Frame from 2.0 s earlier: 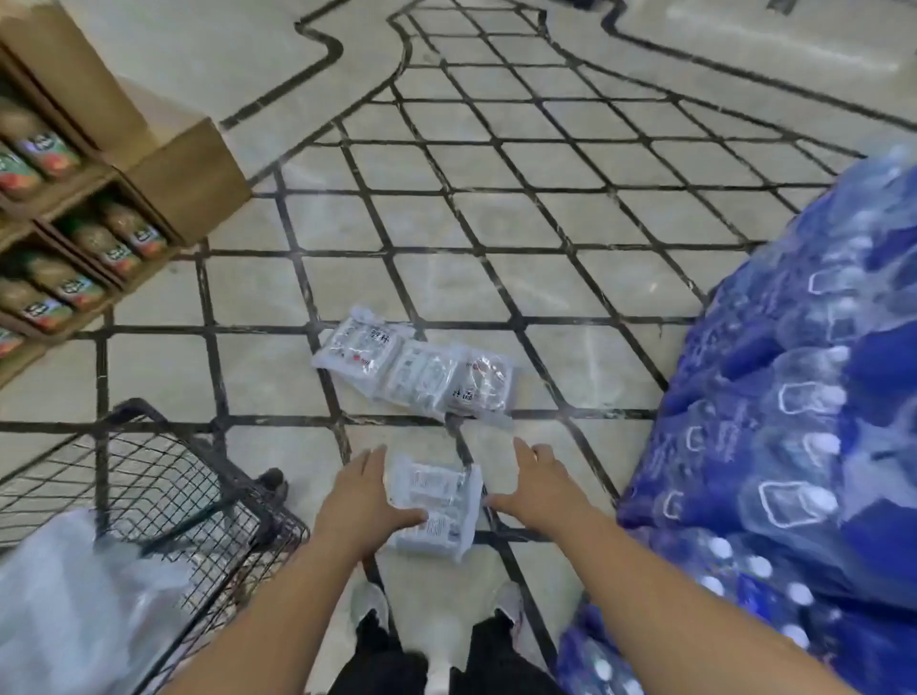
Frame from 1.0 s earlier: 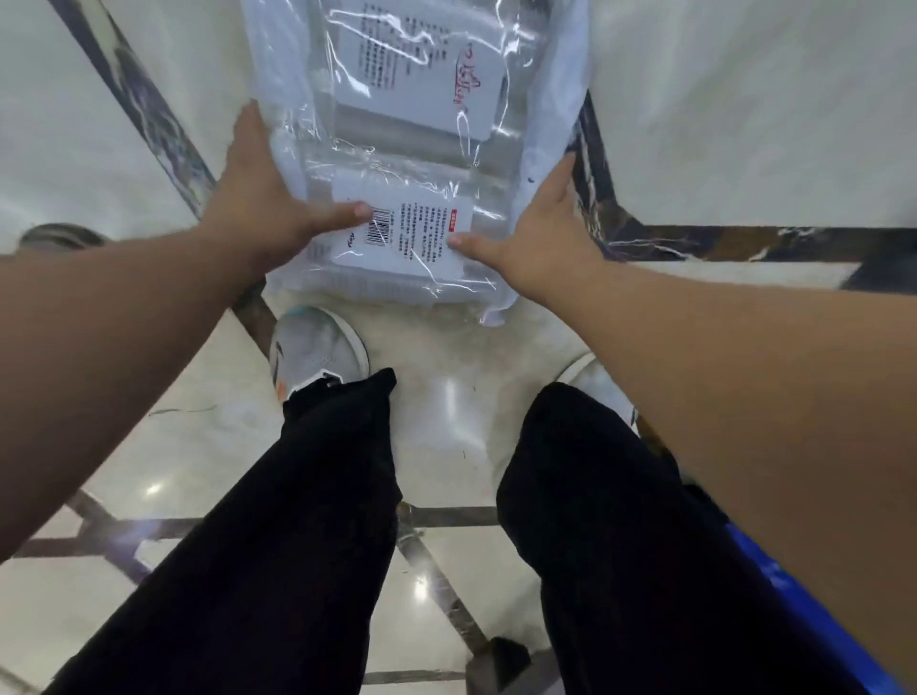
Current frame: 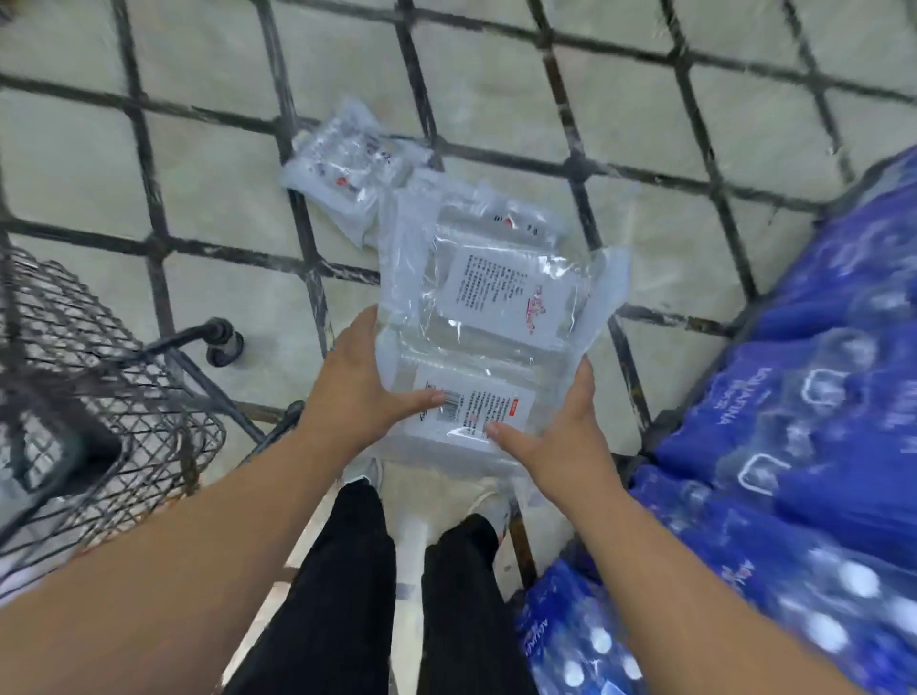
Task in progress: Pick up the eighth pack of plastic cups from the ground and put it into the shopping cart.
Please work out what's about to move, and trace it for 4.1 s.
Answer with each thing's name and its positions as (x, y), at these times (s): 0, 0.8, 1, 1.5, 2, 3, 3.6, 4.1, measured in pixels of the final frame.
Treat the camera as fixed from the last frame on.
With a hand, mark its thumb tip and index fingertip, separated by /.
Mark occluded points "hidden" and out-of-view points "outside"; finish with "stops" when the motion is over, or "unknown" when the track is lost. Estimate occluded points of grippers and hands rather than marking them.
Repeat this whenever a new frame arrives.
clear pack of plastic cups: (487, 337) outside outside outside outside (19, 345) (164, 99) (164, 99)

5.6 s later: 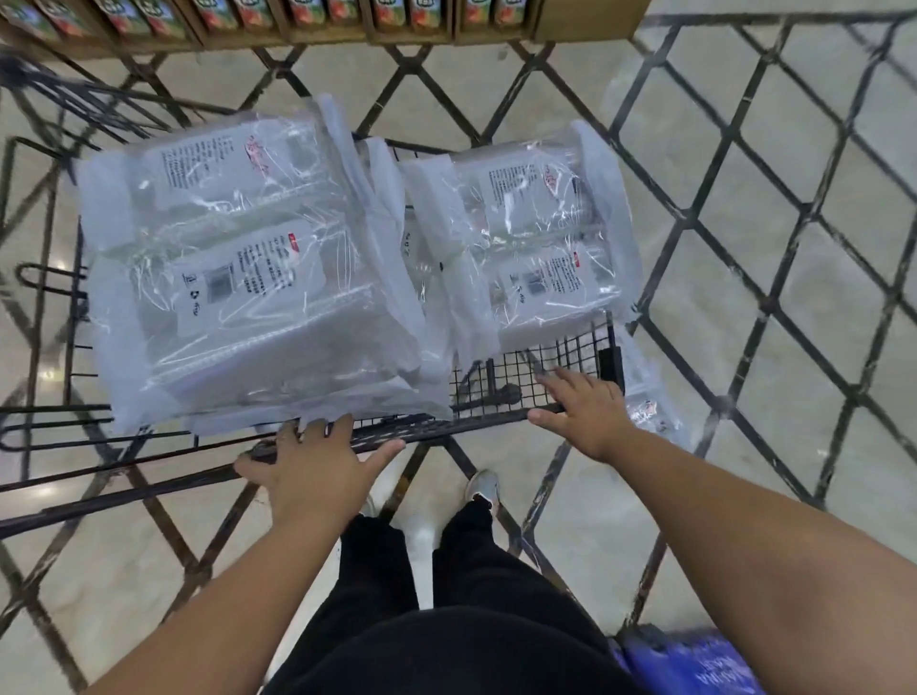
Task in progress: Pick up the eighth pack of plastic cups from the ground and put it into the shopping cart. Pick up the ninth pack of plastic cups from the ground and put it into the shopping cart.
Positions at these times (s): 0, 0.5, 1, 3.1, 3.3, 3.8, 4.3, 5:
clear pack of plastic cups: (652, 408) (652, 408) (652, 408) (652, 408) (652, 408) (652, 408) (652, 408) (694, 444)
black wire shopping cart: (301, 301) (374, 291) (444, 231) (302, 307) stops
left hand: (400, 435)/(351, 415) (467, 417)/(413, 401) (563, 461)/(571, 385) (896, 428)/(864, 360) (881, 416)/(837, 355) (775, 435)/(717, 409) (638, 444)/(600, 430) (698, 461)/(645, 435)
right hand: (529, 408)/(537, 372) (589, 396)/(609, 359) (632, 436)/(718, 421) unknown

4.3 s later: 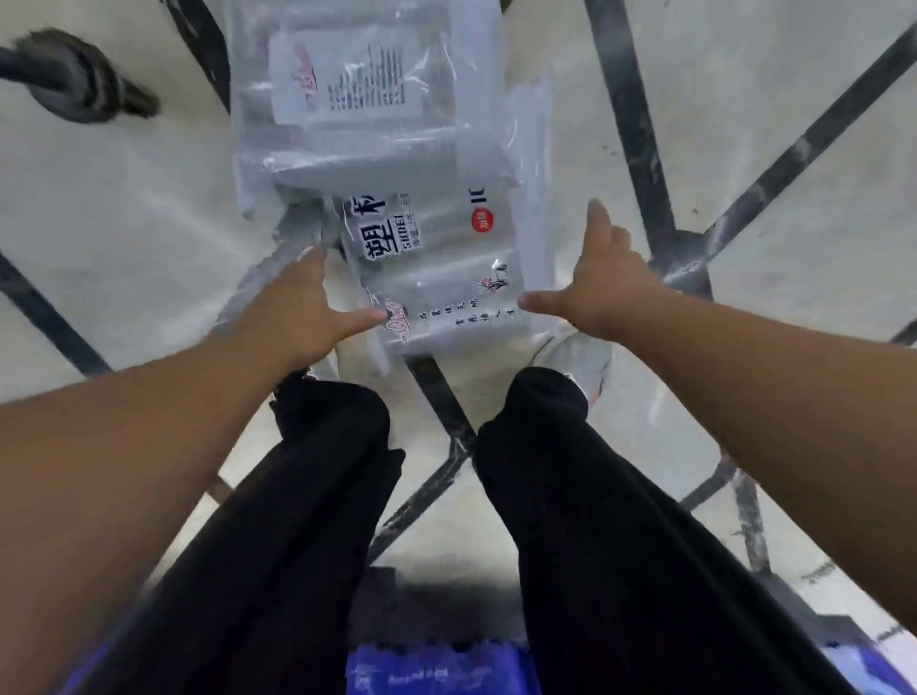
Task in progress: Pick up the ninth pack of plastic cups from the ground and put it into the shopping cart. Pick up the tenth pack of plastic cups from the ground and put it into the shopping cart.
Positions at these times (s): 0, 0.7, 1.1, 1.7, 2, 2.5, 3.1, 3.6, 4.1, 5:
clear pack of plastic cups: (444, 251) (507, 356) hidden hidden hidden hidden hidden hidden hidden hidden
left hand: (392, 309)/(327, 248) (499, 404)/(393, 292) unknown
right hand: (514, 297)/(594, 202) (540, 406)/(590, 299) unknown

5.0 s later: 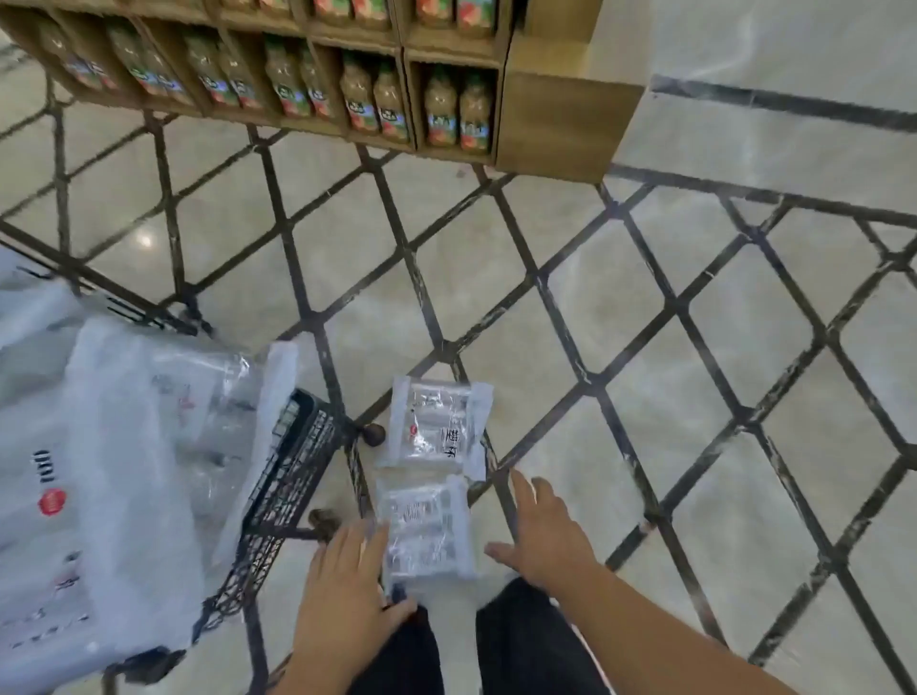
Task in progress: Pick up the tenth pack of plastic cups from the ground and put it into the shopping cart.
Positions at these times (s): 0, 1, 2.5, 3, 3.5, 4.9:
clear pack of plastic cups: (426, 530) (422, 528) (385, 364) outside outside outside
left hand: (418, 601)/(380, 530) (422, 561)/(382, 524) (395, 484)/(170, 352) outside outside outside
right hand: (480, 532)/(517, 462) (445, 563)/(466, 513) (479, 453)/(480, 285) (22, 542)/(8, 322) outside (5, 454)/outside

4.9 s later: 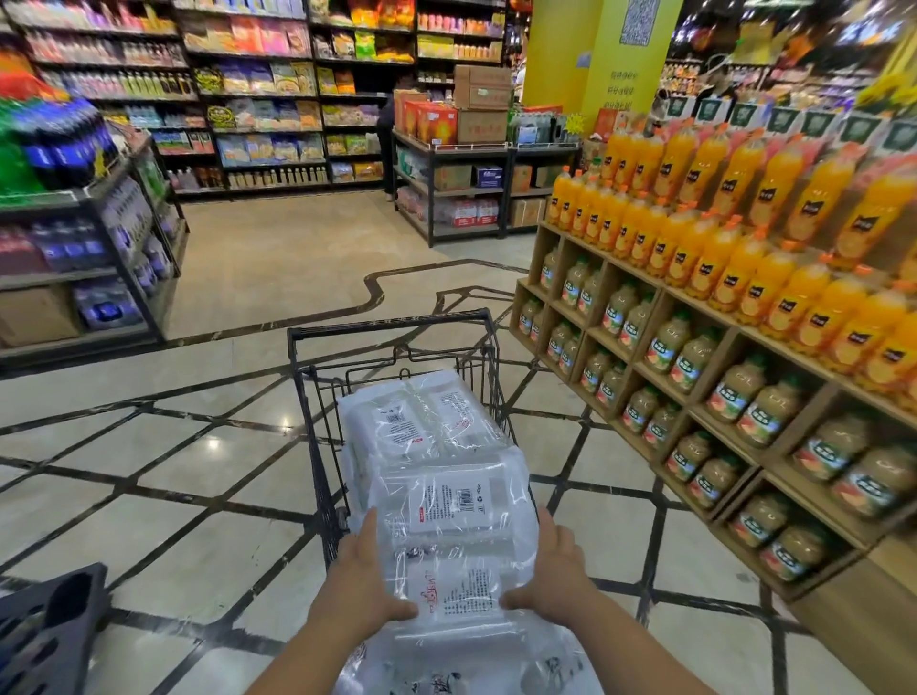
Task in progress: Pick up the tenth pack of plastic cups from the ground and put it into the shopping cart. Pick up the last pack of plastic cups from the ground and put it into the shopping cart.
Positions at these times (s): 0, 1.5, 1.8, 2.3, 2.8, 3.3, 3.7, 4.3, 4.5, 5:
clear pack of plastic cups: (451, 542) (477, 570) stops
clear pack of plastic cups: outside outside outside outside outside outside outside (709, 576) (683, 537) (553, 445)
left hand: (425, 612)/(369, 501) outside/(730, 618) outside/(679, 665) outside outside outside outside (827, 618)/(735, 518) (811, 587)/(720, 482) (631, 507)/(541, 394)
right hand: (496, 599)/(545, 501) outside/(820, 689) outside outside outside outside outside (871, 632)/(865, 565) (851, 589)/(832, 526) (687, 498)/(685, 426)

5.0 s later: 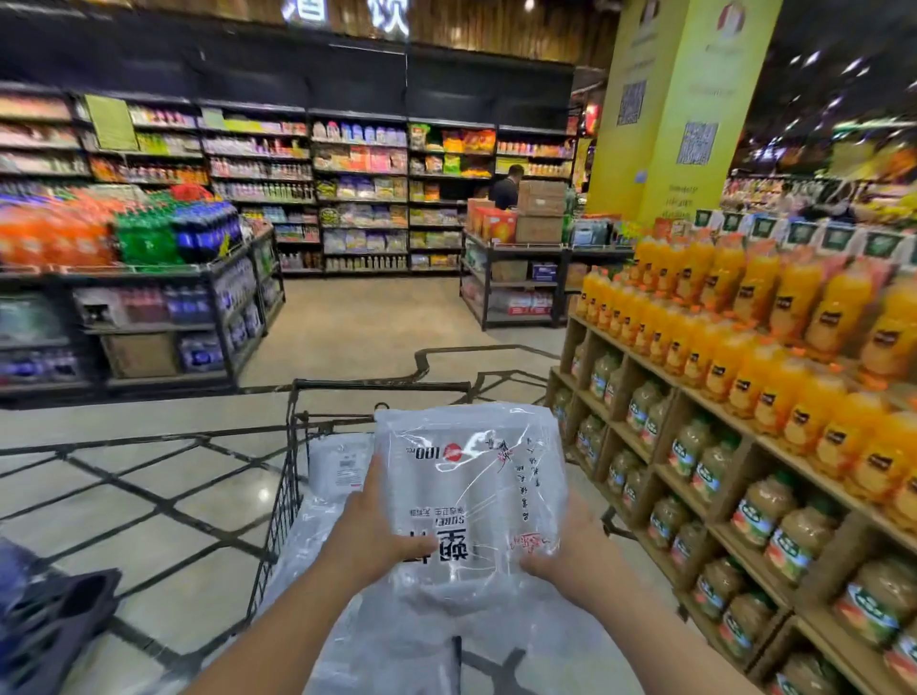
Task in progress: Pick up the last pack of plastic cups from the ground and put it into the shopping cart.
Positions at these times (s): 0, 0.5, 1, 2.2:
clear pack of plastic cups: (470, 509) (359, 477) (358, 453) (373, 476)
left hand: (445, 548)/(383, 432) (321, 507)/(283, 408) (329, 475)/(289, 401) (347, 486)/(316, 455)
right hand: (518, 557)/(549, 494) (397, 516)/(442, 470) (395, 479)/(428, 442) (408, 494)/(440, 462)

